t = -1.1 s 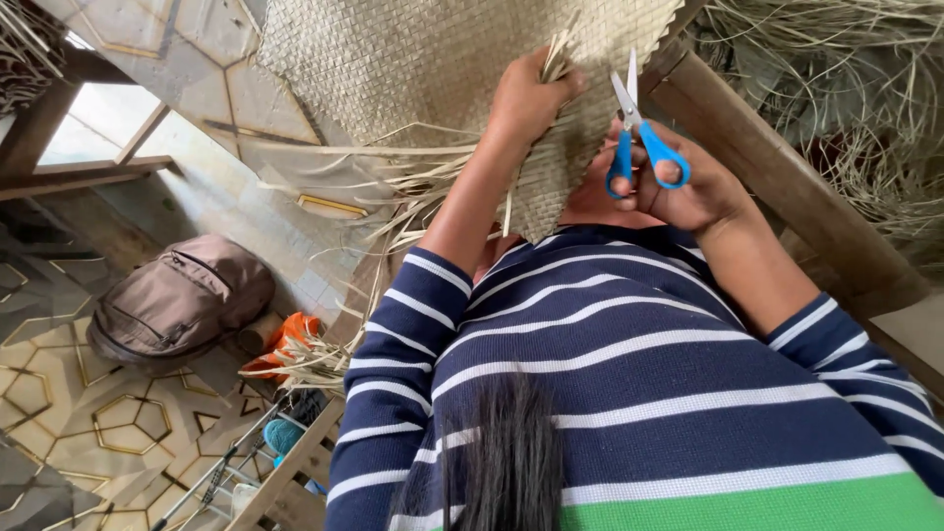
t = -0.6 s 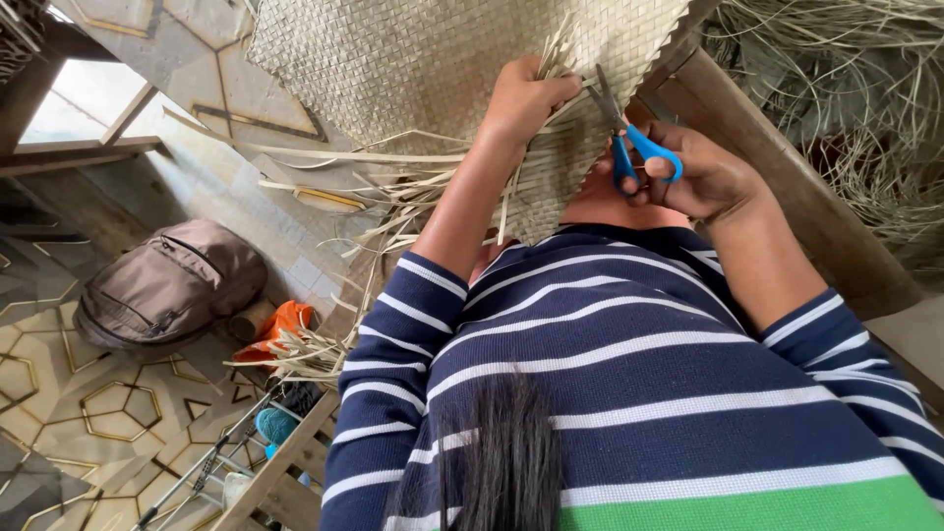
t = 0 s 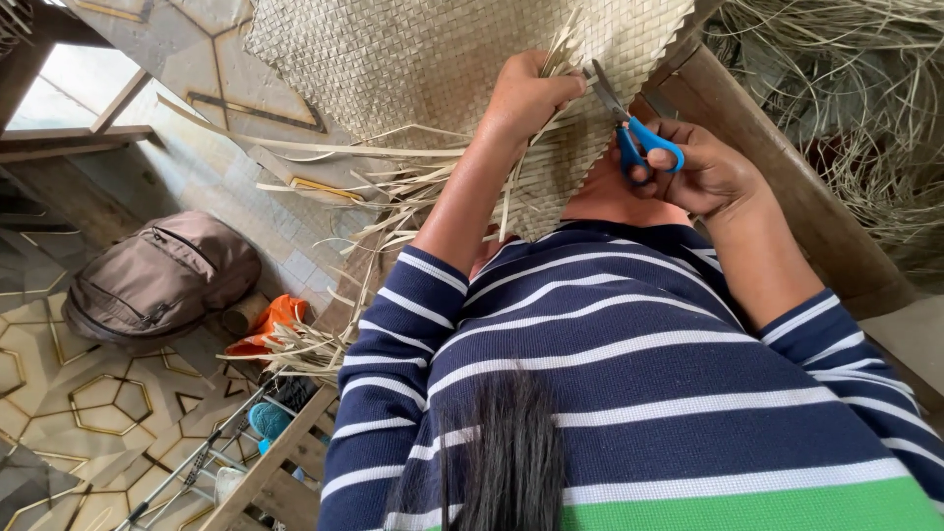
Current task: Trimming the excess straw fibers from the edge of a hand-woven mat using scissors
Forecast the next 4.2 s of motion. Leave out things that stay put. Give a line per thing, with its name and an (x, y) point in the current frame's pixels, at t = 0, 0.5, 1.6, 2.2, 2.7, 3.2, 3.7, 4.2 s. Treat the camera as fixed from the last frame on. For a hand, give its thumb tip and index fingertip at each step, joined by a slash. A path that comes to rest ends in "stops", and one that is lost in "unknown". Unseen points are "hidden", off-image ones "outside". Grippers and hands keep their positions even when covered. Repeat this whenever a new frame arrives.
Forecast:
blue-handled scissors: (627, 125) (641, 133) (624, 129) (638, 147) (630, 144) (623, 138) (617, 134) (621, 130)
bunch of straw strips: (435, 174) (432, 177) (429, 182) (442, 168) (442, 170) (438, 174) (430, 186) (421, 189)
left hand: (577, 85)/(577, 85) (579, 91)/(563, 86) (567, 99)/(568, 98) (575, 90)/(558, 85) (572, 86)/(566, 81) (568, 83)/(564, 82) (570, 102)/(570, 100) (574, 96)/(562, 96)
right hand: (657, 157)/(630, 139) (670, 171)/(652, 148) (654, 159)/(633, 142) (674, 178)/(650, 161) (672, 170)/(641, 158) (667, 165)/(621, 150) (657, 158)/(621, 139) (662, 156)/(627, 138)

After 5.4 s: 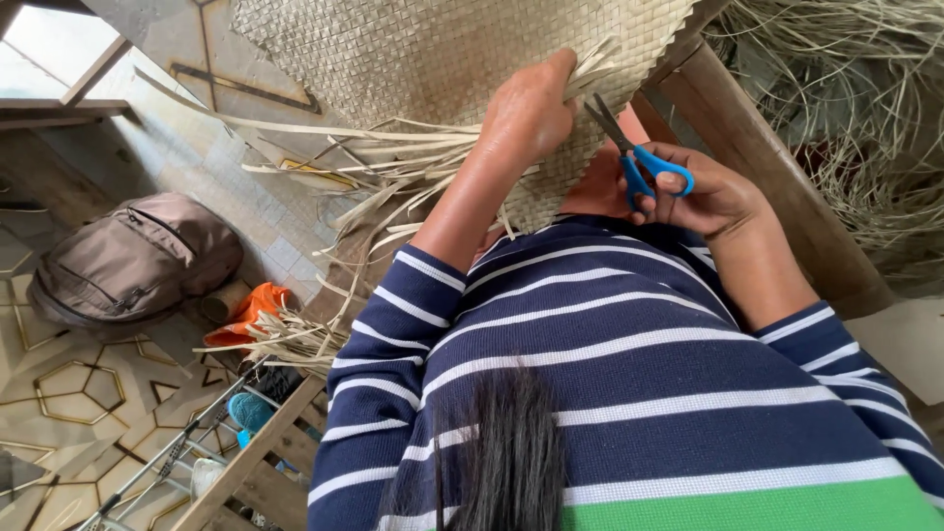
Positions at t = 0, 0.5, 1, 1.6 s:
blue-handled scissors: (630, 152) (621, 147) (616, 141) (627, 171)
bunch of straw strips: (445, 156) (437, 174) (437, 172) (423, 174)
left hand: (568, 108)/(561, 85) (571, 102)/(572, 100) (569, 105)/(573, 99) (561, 107)/(555, 110)
right hand: (666, 182)/(634, 162) (657, 177)/(625, 160) (644, 173)/(625, 158) (663, 200)/(635, 180)

